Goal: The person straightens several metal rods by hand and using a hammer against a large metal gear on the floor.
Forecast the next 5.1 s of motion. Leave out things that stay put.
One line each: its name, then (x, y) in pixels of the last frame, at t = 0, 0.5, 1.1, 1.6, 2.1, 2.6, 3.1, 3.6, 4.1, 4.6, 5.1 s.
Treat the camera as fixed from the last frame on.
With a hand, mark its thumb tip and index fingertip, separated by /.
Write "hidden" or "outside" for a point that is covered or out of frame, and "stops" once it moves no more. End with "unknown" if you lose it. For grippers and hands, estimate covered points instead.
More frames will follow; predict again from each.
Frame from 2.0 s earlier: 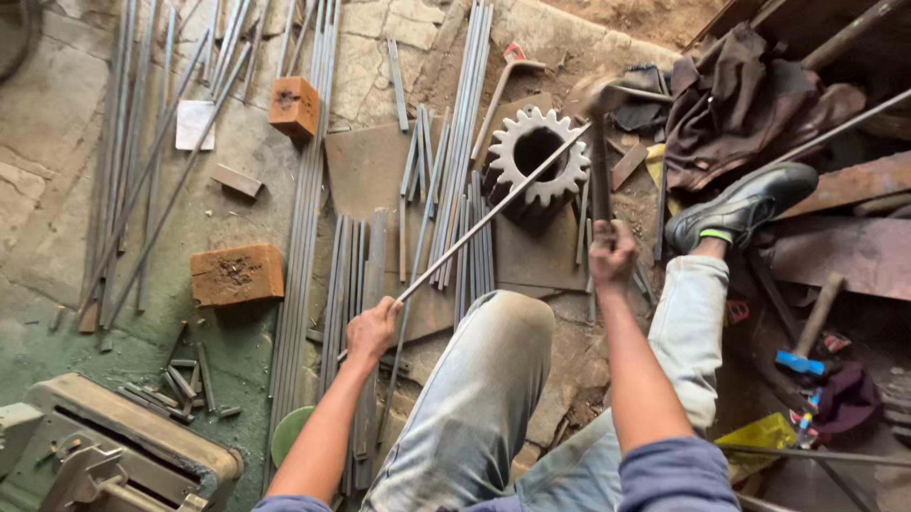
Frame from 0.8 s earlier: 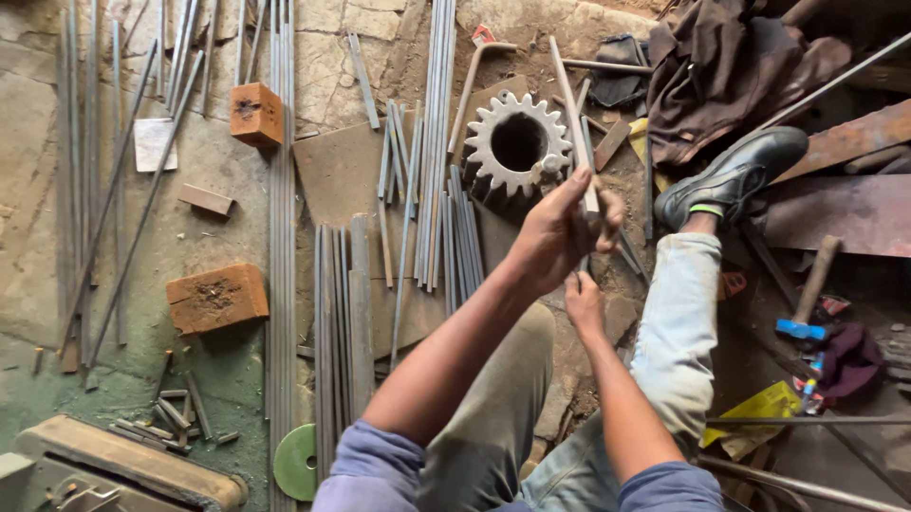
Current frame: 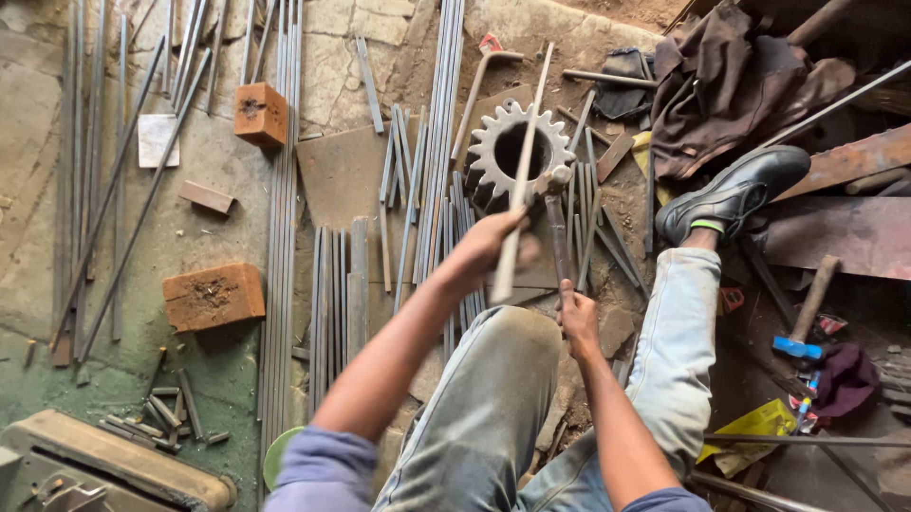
long thin metal rod: (527, 154) (509, 136) (491, 182) (493, 206) (538, 161) (572, 138) (553, 152) (508, 153) (477, 195) (475, 205) (525, 157)
steel hammer with dark handle: (557, 235) (619, 132) (623, 107) (562, 215) (571, 261) (560, 285) (561, 287) (625, 179) (584, 136) (539, 214) (543, 272)
left hand: (519, 209)/(529, 227) (449, 262)/(440, 265) (432, 319)/(425, 321) (420, 334)/(412, 336) (539, 200)/(549, 222) (569, 164)/(590, 181) (545, 173)/(580, 182) (457, 252)/(458, 268) (428, 303)/(432, 319) (423, 314)/(427, 329) (496, 232)/(505, 229)
right hand: (568, 282)/(559, 310) (602, 228)/(582, 232) (601, 191)/(586, 207) (563, 261)/(568, 274) (581, 300)/(584, 326) (570, 317)/(570, 344) (573, 321)/(569, 348) (608, 265)/(589, 272) (579, 208)/(568, 226) (546, 260)/(558, 273) (555, 309)/(552, 336)

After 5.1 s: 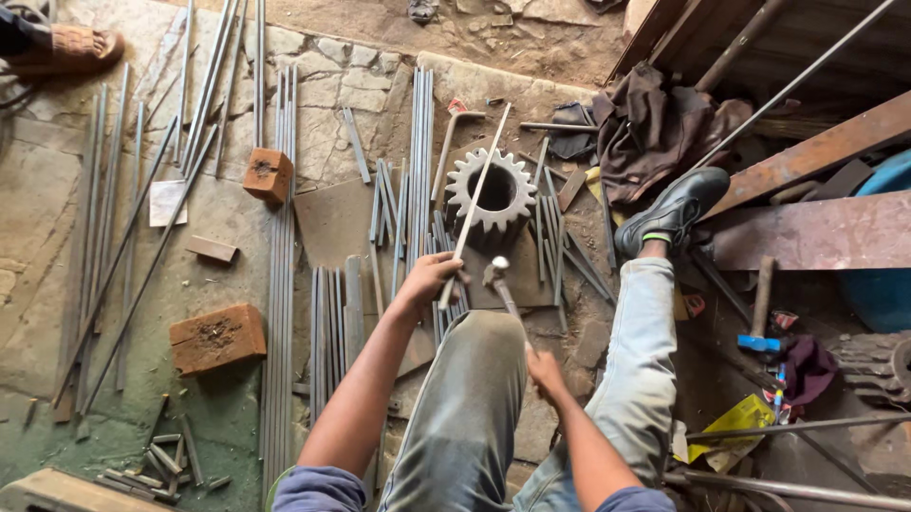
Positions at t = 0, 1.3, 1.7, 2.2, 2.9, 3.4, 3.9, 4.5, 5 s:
long thin metal rod: (477, 196) (505, 190) (506, 196) (506, 195) (521, 176) (522, 139) (475, 195) (491, 170) (494, 164)
steel hammer with dark handle: (511, 306) (541, 357) (541, 357) (541, 357) (541, 357) (516, 317) (528, 291) (546, 291) (542, 291)
left hand: (459, 261)/(467, 260) (495, 260)/(510, 238) (491, 273)/(508, 247) (494, 268)/(507, 246) (526, 247)/(555, 227) (534, 186)/(558, 194) (431, 303)/(439, 314) (450, 277)/(453, 288) (439, 268)/(443, 276)
right hand: (525, 337)/(526, 366) outside/(782, 511) (616, 424)/(566, 322) (807, 479)/(753, 285) (526, 341)/(539, 327) (506, 370)/(512, 357) (510, 358)/(511, 350) (525, 341)/(528, 330) (532, 326)/(504, 340)

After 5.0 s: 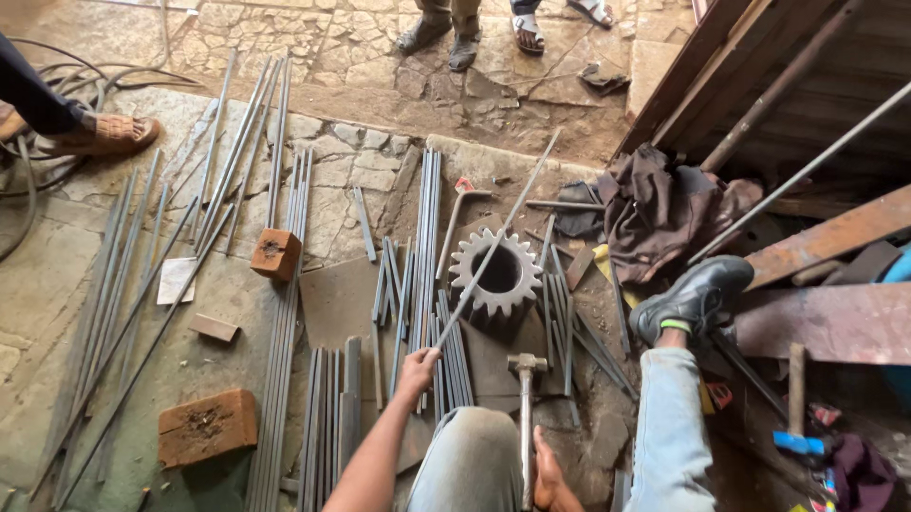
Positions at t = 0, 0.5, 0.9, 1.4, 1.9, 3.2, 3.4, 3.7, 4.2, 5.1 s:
long thin metal rod: (494, 245) (526, 211) (509, 218) (505, 223) (497, 254) (500, 265) (495, 263) (508, 256) (504, 285) (526, 270)
steel hammer with dark handle: (525, 412) (528, 403) (504, 279) (473, 224) (492, 324) (493, 384) (498, 358) (501, 317) (517, 319) (508, 321)
left hand: (437, 350)/(442, 359) (485, 320)/(451, 314) (476, 308)/(442, 306) (465, 312)/(441, 311) (446, 355)/(446, 371) (494, 297)/(528, 312) (462, 357)/(456, 373) (462, 360)/(471, 373) (448, 392)/(455, 407) (521, 286)/(545, 299)
right hand: (534, 418)/(504, 432) (543, 430)/(526, 454) (565, 392)/(554, 394) (545, 313)/(533, 325) (527, 361)/(535, 381) (536, 392)/(520, 413) (551, 405)/(540, 434) (577, 381)/(562, 402) (549, 365)/(550, 391) (539, 385)/(543, 401)

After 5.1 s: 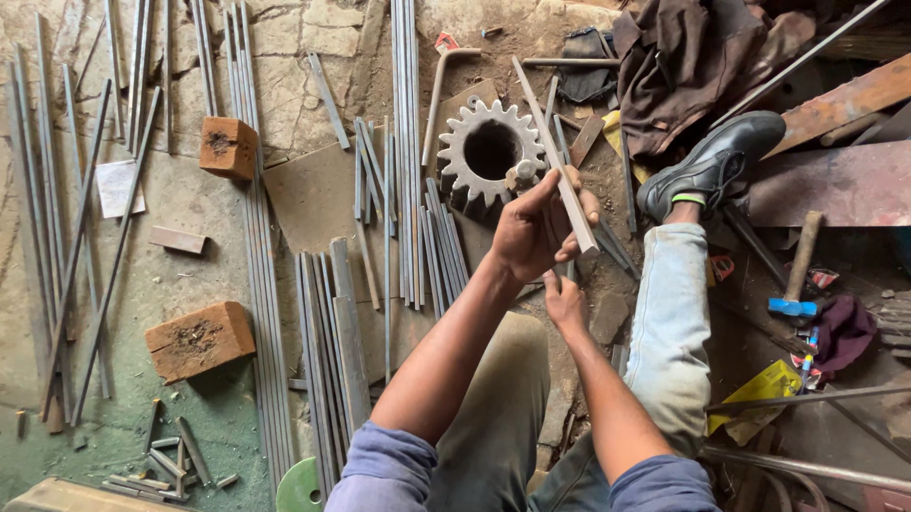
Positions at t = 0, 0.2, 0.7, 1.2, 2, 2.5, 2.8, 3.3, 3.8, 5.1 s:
long thin metal rod: (552, 149) (553, 150) (488, 155) (484, 206) (458, 226) (491, 55) (473, 136) (478, 176) (512, 166) (495, 166)
steel hammer with dark handle: (537, 213) (538, 215) (582, 178) (552, 171) (568, 206) (539, 267) (536, 271) (539, 273) (533, 271) (532, 272)
left hand: (546, 170)/(576, 183) (549, 170)/(582, 184) (448, 260)/(459, 280) (424, 322)/(426, 336) (401, 331)/(402, 336) (410, 102)/(473, 115) (436, 234)/(436, 249) (474, 216)/(487, 218) (511, 220)/(527, 221) (504, 225)/(529, 208)
right hand: (548, 271)/(551, 284) (548, 271)/(551, 290) (586, 248)/(569, 266) (562, 223)/(556, 248) (570, 243)/(567, 269) (541, 290)/(544, 317) (535, 297)/(542, 325) (543, 301)/(546, 328) (537, 290)/(540, 317) (533, 286)/(536, 308)

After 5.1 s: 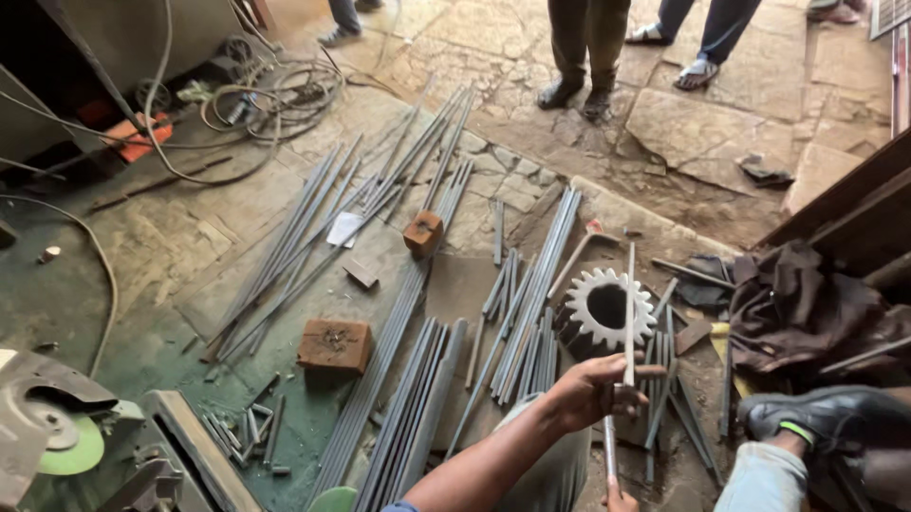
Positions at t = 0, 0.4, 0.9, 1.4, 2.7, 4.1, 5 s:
long thin metal rod: (631, 313) (656, 297) (651, 286) (633, 293) (593, 311) (644, 294) (553, 341)
steel hammer with dark handle: (609, 444) (605, 469) (599, 482) (604, 453) (614, 340) (613, 382) (611, 316)
left hand: (621, 360)/(645, 358) (653, 341)/(679, 361) (653, 310)/(678, 340) (619, 320)/(640, 341) (510, 399)/(507, 419) (640, 307)/(657, 334) (463, 447)/(459, 463)
right hand: (606, 458)/(600, 484) (606, 475)/(596, 501) (599, 487)/outside (607, 491)/outside (621, 377)/(624, 389) (606, 436)/(598, 453) (617, 361)/(611, 383)

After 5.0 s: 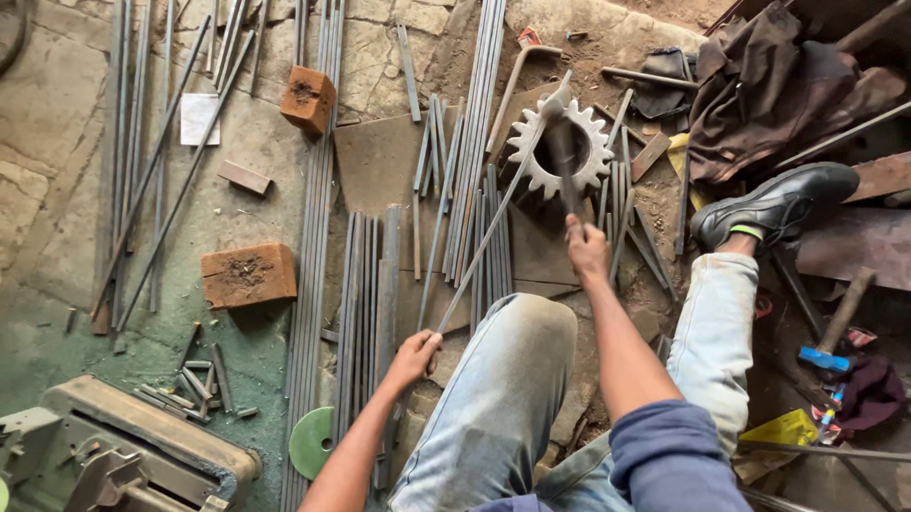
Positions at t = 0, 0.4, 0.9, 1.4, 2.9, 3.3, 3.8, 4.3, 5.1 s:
long thin metal rod: (503, 203) (483, 239) (494, 231) (604, 160) (539, 124) (501, 134) (219, 203) hidden hidden
steel hammer with dark handle: (562, 164) (652, 81) (605, 192) (590, 229) (572, 161) (559, 219) (561, 248) (565, 244) (563, 242)
left hand: (437, 338)/(438, 353) (414, 376)/(404, 379) (431, 358)/(421, 350) (593, 221)/(621, 219) (473, 243)/(477, 264) (449, 273)/(445, 289) (246, 294)/(238, 305) (298, 279)/(276, 266) (333, 358)/(328, 349)
right hand: (576, 215)/(571, 236) (629, 159)/(607, 180) (600, 236)/(603, 251) (589, 283)/(597, 289) (572, 222)/(578, 235) (559, 264)/(568, 279) (565, 298)/(566, 316) (567, 296)/(572, 315) (575, 301)/(576, 294)

